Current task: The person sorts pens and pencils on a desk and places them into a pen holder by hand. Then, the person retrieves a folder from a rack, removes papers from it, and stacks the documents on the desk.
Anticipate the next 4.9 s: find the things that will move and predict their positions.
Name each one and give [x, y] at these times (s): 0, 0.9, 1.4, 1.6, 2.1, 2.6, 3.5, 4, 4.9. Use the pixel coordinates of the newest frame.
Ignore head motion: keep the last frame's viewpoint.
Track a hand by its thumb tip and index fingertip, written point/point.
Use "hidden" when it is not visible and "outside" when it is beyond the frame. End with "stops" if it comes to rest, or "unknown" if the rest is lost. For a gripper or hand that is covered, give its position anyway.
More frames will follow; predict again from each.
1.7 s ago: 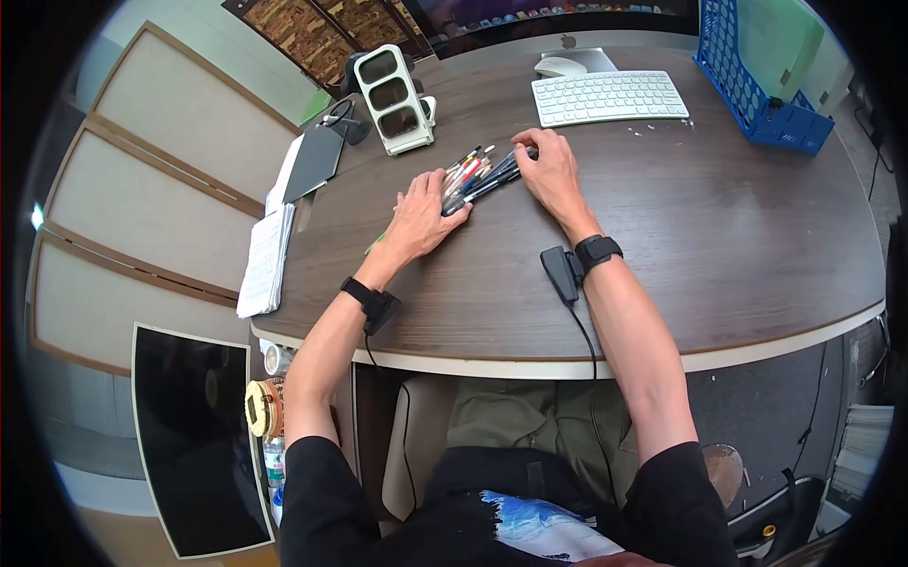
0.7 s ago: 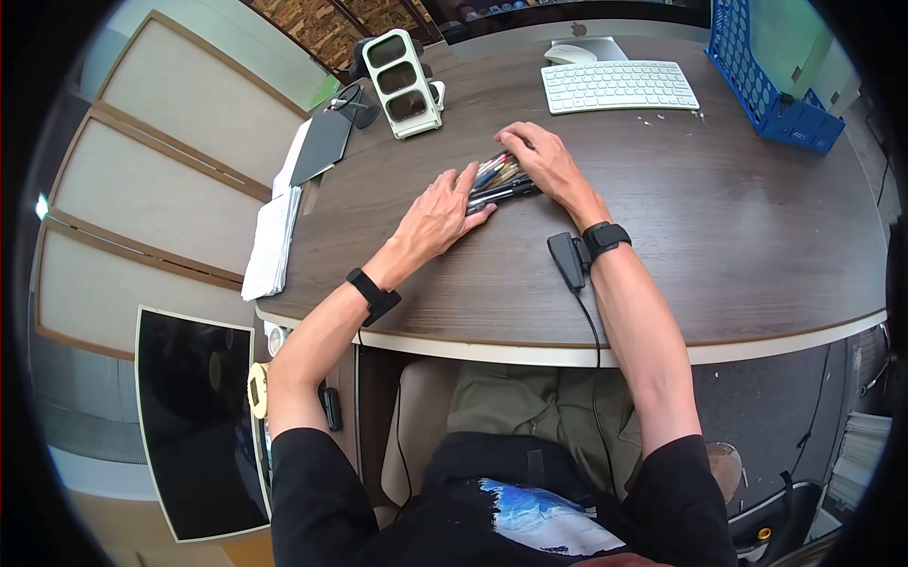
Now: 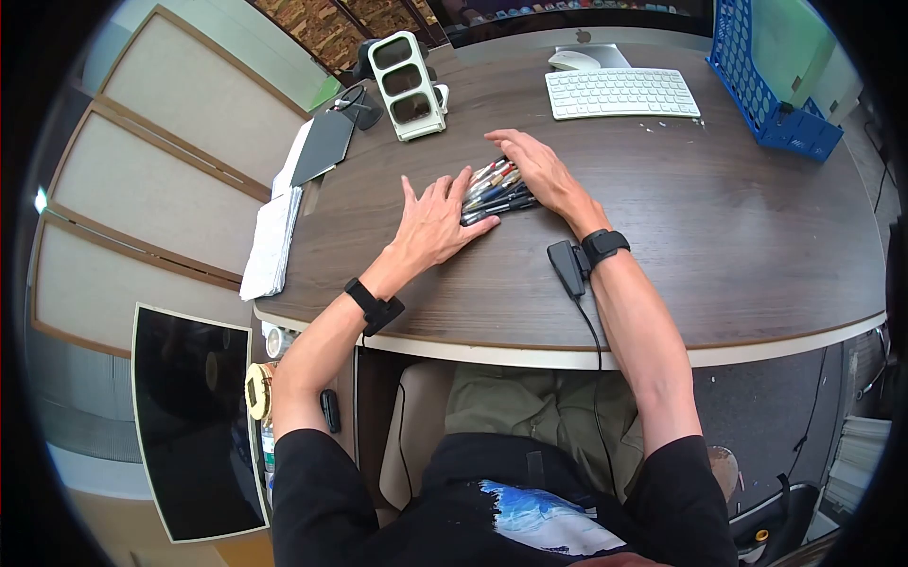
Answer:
bunch of pens and pencils: [495, 191] [496, 187] [481, 189] [474, 192] [476, 190] [464, 196] [486, 192] [492, 188] [496, 183]
blue-capped pen: hidden hidden hidden hidden hidden [447, 178] [482, 166] [483, 169] hidden
clear pen with red grip: hidden hidden hidden hidden hidden [447, 167] [465, 161] [475, 156] hidden
left hand: [492, 220]/[466, 167] [483, 216]/[467, 170] [472, 188]/[459, 167] [469, 179]/[453, 169] [494, 211]/[451, 154] [468, 241]/[424, 166] [491, 237]/[464, 170] [502, 235]/[467, 160] [521, 212]/[480, 157]
right hand: [506, 142]/[491, 136] [506, 140]/[498, 140] [503, 140]/[500, 140] [502, 140]/[501, 135] [498, 146]/[495, 142] [492, 159]/[489, 144] [492, 156]/[498, 142] [503, 150]/[509, 140] [486, 162]/[489, 148]

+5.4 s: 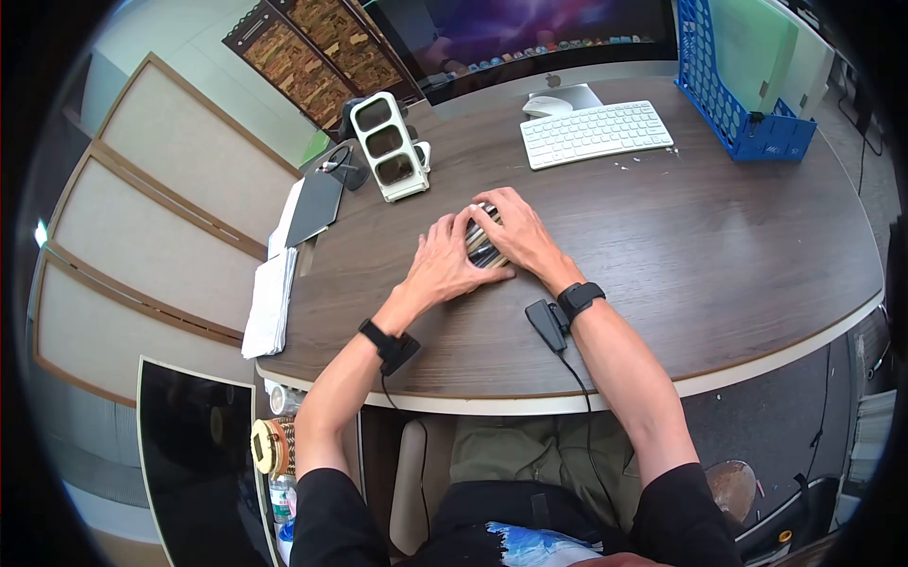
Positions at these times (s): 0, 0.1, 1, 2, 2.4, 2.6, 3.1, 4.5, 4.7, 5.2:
bunch of pens and pencils: [482, 241] [481, 245] [468, 236] [481, 254] [473, 246] [465, 255] stops
blue-capped pen: hidden hidden hidden [466, 219] [446, 241] stops
left hand: [508, 276]/[469, 209] [500, 284]/[460, 214] [476, 254]/[469, 209] [495, 298]/[469, 217] [495, 318]/[497, 262] [506, 358]/[501, 354] [370, 210]/[370, 229] [416, 233]/[412, 239] [417, 236]/[416, 236] [434, 261]/[432, 227]
right hand: [477, 210]/[481, 202] [478, 209]/[481, 202] [481, 209]/[484, 203] [479, 205]/[481, 199] [485, 196]/[487, 192] [484, 195]/[487, 192] [484, 196]/[484, 197] [491, 201]/[494, 191] [503, 197]/[509, 194] [482, 211]/[502, 217]

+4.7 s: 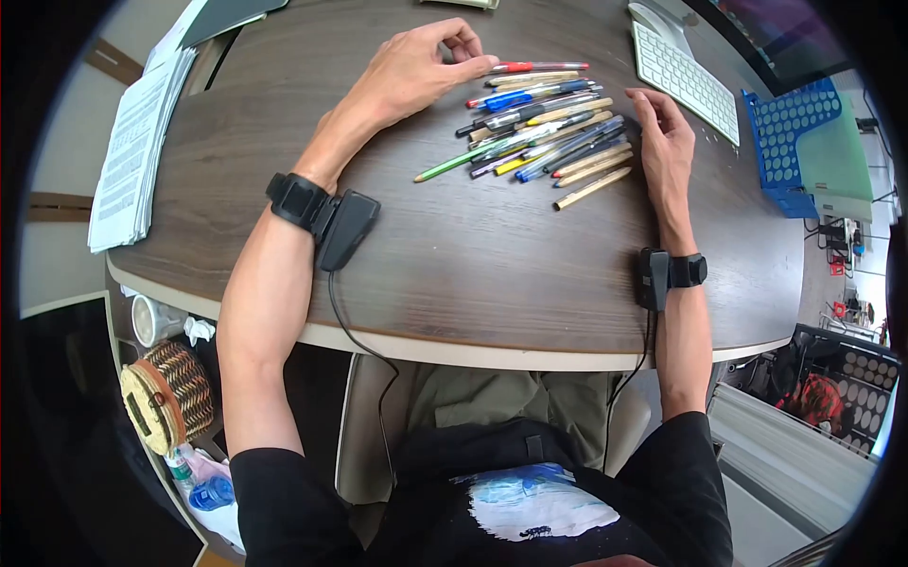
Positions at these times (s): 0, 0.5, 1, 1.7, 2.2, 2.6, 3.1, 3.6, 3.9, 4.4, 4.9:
bunch of pens and pencils: [541, 130] [544, 134] [548, 146] [564, 162] [568, 168] [571, 170] [559, 163] stops
blue-capped pen: [533, 94] [533, 94] [547, 100] [566, 127] [571, 131] [563, 132] [574, 132] [576, 133] [581, 118] [630, 87] [653, 86]
clear pen with red grip: [539, 67] [542, 70] [570, 77] [569, 109] [569, 110] [570, 115] [577, 110] [595, 123] [595, 123] [598, 113] [587, 106]
left hand: [499, 70]/[472, 66] [523, 124]/[514, 67] [519, 186]/[547, 81] [523, 236]/[571, 111] [530, 223]/[571, 118] [539, 219]/[571, 121] [523, 186]/[557, 99] [517, 115]/[520, 98] [515, 89]/[512, 83] [510, 134]/[519, 106] [505, 117]/[513, 104]
right hand: [637, 98]/[629, 92] [620, 100]/[612, 112] [637, 96]/[631, 78] [611, 108]/[596, 97] [599, 121]/[579, 105] [590, 125]/[575, 113] [600, 124]/[591, 119] [589, 155]/[589, 130] [591, 149]/[594, 138] [636, 102]/[638, 94] [604, 155]/[610, 147]

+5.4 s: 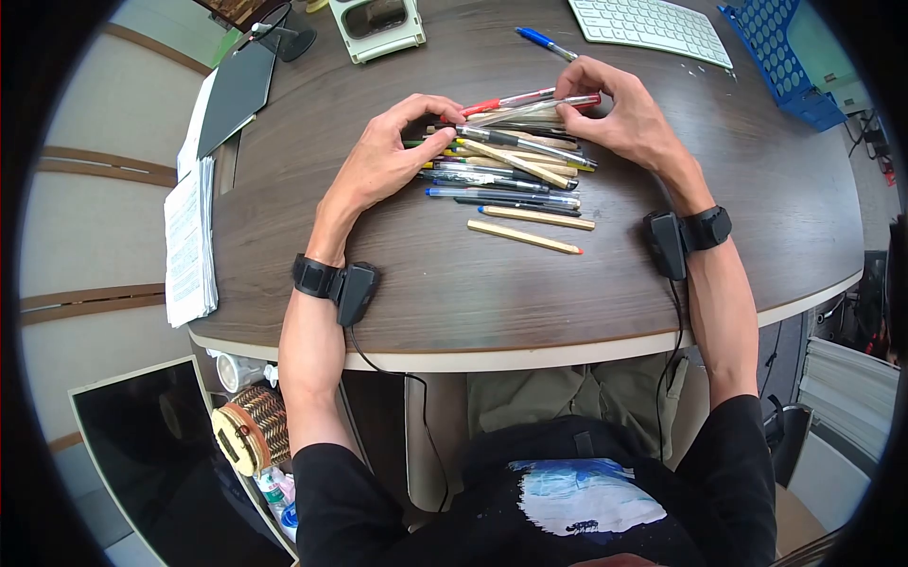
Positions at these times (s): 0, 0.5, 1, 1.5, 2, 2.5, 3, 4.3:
clear pen with red cap: [532, 108] [539, 93] [557, 48] [568, 71] stops
left hand: [451, 135]/[456, 124] [451, 127]/[455, 117] [447, 119]/[446, 105] unknown
right hand: [563, 112]/[566, 101] [569, 97]/[570, 91] [600, 64]/[602, 53] [556, 102]/[553, 92] [552, 107]/[553, 98] [552, 106]/[556, 100] [555, 99]/[558, 93] [551, 101]/[553, 93]

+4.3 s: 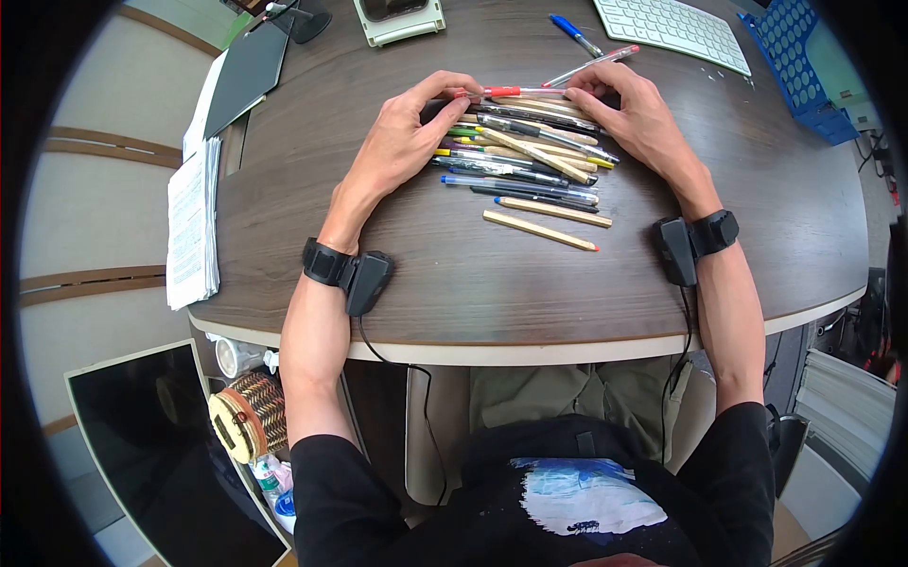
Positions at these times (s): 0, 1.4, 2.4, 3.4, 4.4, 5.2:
left hand: [466, 105]/[476, 96] [472, 110]/[478, 91] [476, 115]/[479, 93] stops

